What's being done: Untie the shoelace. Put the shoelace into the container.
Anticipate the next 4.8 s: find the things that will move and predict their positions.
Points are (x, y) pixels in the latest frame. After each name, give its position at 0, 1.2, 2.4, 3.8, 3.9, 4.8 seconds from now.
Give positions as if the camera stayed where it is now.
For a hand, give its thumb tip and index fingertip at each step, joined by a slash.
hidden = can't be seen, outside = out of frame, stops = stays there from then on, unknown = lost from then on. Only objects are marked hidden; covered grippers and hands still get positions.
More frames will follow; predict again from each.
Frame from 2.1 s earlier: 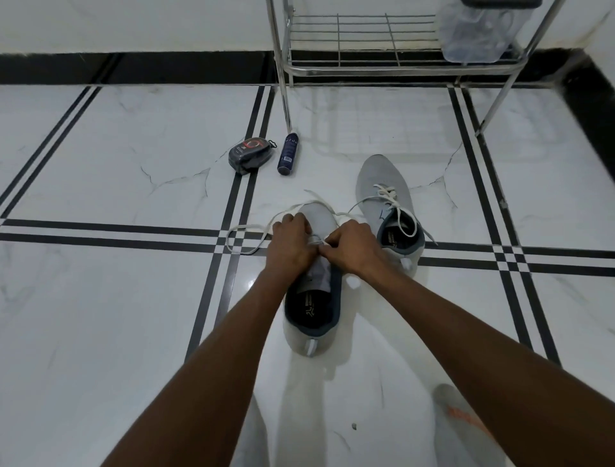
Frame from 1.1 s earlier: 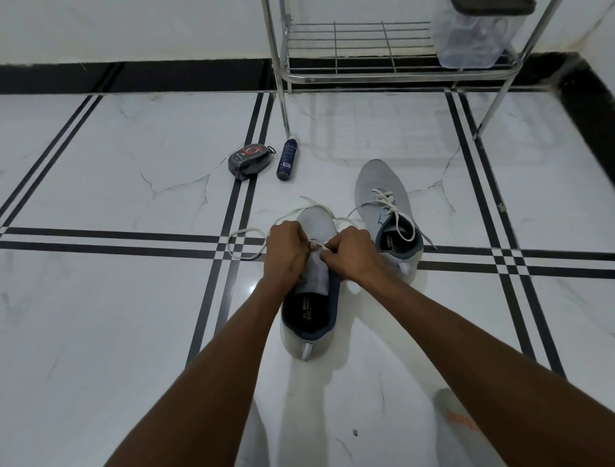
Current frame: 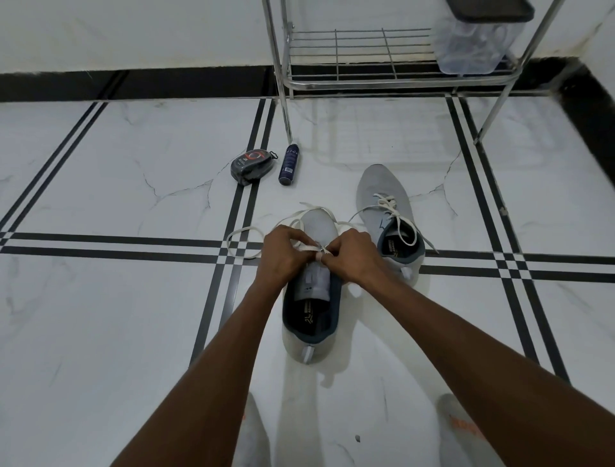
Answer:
grey sneaker: (312, 284) (317, 282) (327, 282) stops
grey sneaker: (391, 221) (391, 221) (391, 221) (391, 221) (391, 221) (403, 224)
white shoelace: (307, 241) (272, 237) (490, 117) (499, 249) (509, 245) (515, 259)
white shoelace: (390, 208) (390, 208) (390, 208) (390, 208) (390, 208) (400, 216)
left hand: (321, 254)/(316, 246) (268, 259)/(266, 260) (480, 120)/(479, 119) (502, 251)/(500, 244) (520, 255)/(518, 245) (404, 222)/(403, 210)
right hand: (319, 253)/(329, 265) (325, 251)/(333, 255) (543, 75)/(516, 77) (519, 256)/(506, 250) (526, 254)/(516, 249) (427, 230)/(436, 224)

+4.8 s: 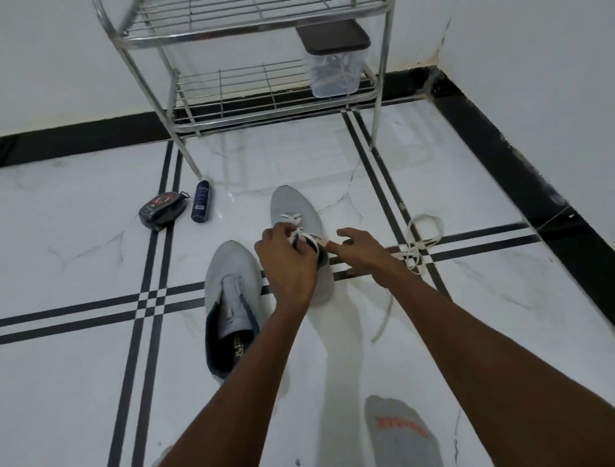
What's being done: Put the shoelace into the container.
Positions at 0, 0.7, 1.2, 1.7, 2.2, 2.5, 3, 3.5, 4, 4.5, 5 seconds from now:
grey sneaker: (234, 308) (190, 283) (140, 292) stops
grey sneaker: (301, 241) (273, 253) (267, 259) (267, 259) (267, 259) (267, 259) (270, 264) stops
white shoelace: (302, 232) (271, 239) (268, 243) (271, 243) (273, 241) (270, 246) (269, 246) (268, 246) (265, 247) (265, 246) (273, 245)
left hand: (297, 240)/(295, 228) (223, 269)/(218, 248) (255, 240)/(252, 248) (233, 239)/(238, 251) (234, 246)/(231, 247) (266, 255)/(265, 254) (257, 260)/(258, 264) (265, 252)/(265, 259) (179, 225)/(179, 246) (261, 260)/(249, 239) (275, 260)/(275, 250)
right hand: (324, 241)/(337, 232) (292, 268)/(291, 248) (283, 251)/(288, 253) (302, 239)/(299, 245) (339, 210)/(340, 209) (292, 251)/(301, 259) (283, 263)/(288, 266) (274, 248)/(279, 256) (331, 190)/(326, 203) (280, 258)/(288, 239) (287, 253)/(289, 254)

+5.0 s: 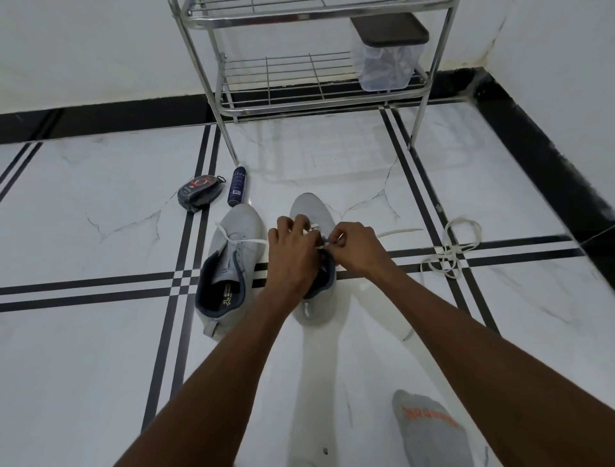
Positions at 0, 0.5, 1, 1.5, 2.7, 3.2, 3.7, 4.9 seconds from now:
left hand: (316, 249)/(316, 240) (312, 254)/(313, 243) (283, 226)/(275, 210) (275, 209)/(236, 198) (289, 246)/(293, 250) (286, 246)/(290, 250) (308, 251)/(297, 249) (292, 224)/(291, 229)
right hand: (328, 244)/(331, 245) (324, 240)/(331, 243) (325, 244)/(330, 246) (325, 242)/(334, 243) (314, 237)/(314, 236) (318, 240)/(315, 241) (310, 257)/(333, 237) (330, 250)/(334, 250)

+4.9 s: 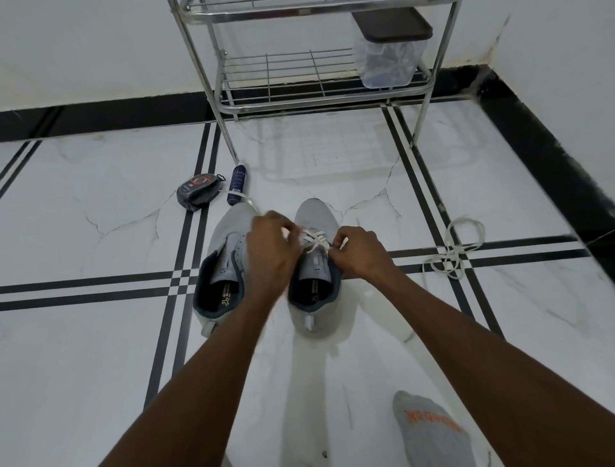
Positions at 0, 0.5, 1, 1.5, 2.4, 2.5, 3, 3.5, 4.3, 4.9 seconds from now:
left hand: (292, 223)/(290, 228) (309, 241)/(311, 239) (301, 248)/(294, 246) (284, 250)/(291, 251) (287, 251)/(292, 251) (286, 252)/(291, 253) (306, 256)/(298, 255) (309, 255)/(306, 249) (226, 219)/(219, 209) (247, 216)/(226, 208)
right hand: (331, 250)/(334, 250) (328, 252)/(331, 252) (325, 254)/(319, 244) (310, 252)/(308, 249) (303, 259)/(305, 253) (304, 259)/(305, 253) (308, 258)/(326, 252) (325, 255)/(328, 263) (339, 252)/(348, 264) (336, 254)/(343, 267)

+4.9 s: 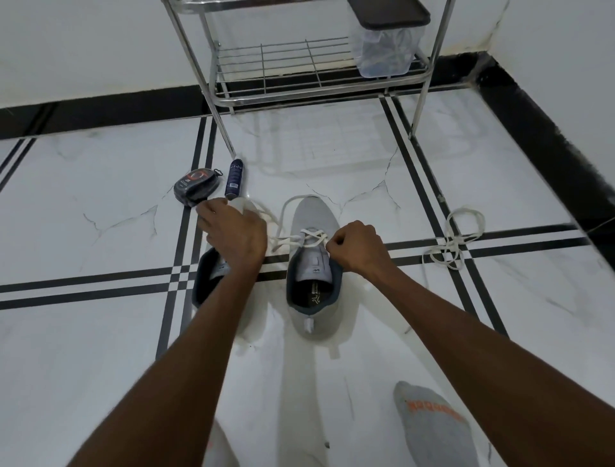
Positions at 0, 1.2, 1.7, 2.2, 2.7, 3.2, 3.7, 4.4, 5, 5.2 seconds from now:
white shoelace: (300, 238) (316, 239) (315, 244) (308, 245) (313, 243) (311, 240) (315, 239) (291, 237) (295, 235) (306, 238)
left hand: (244, 210)/(223, 202) (291, 247)/(292, 248) (285, 252)/(287, 254) (283, 249)/(283, 246) (292, 235)/(277, 219) (284, 221)/(281, 221) (294, 228)/(296, 225) (233, 216)/(226, 210) (284, 219)/(248, 202) (312, 247)/(296, 239)
right hand: (334, 246)/(342, 259) (379, 198)/(381, 195) (375, 203)/(374, 199) (327, 254)/(331, 254) (324, 259)/(329, 248) (331, 250)/(334, 261) (330, 248)/(337, 263) (329, 250)/(335, 259) (331, 249)/(338, 260) (329, 249)/(331, 238)

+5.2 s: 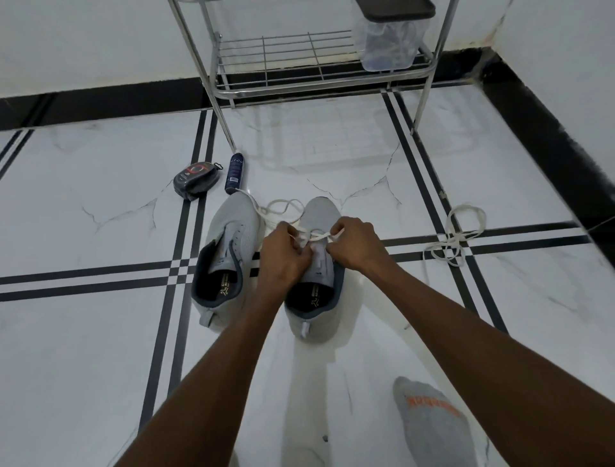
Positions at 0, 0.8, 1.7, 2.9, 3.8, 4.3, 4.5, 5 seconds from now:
white shoelace: (307, 233) (305, 243) (316, 237) (320, 240) (305, 230) (293, 222) (321, 236) (301, 225)
left hand: (313, 242)/(297, 235) (300, 246)/(299, 248) (299, 240)/(297, 246) (313, 243)/(310, 245) (279, 213)/(268, 203) (245, 203)/(229, 192) (318, 237)/(313, 226) (291, 216)/(275, 197)
right hand: (330, 244)/(333, 233) (310, 246)/(313, 240) (328, 216)/(333, 204) (323, 250)/(334, 254) (329, 244)/(339, 252) (335, 247)/(345, 258) (329, 245)/(340, 255) (329, 247)/(342, 255)

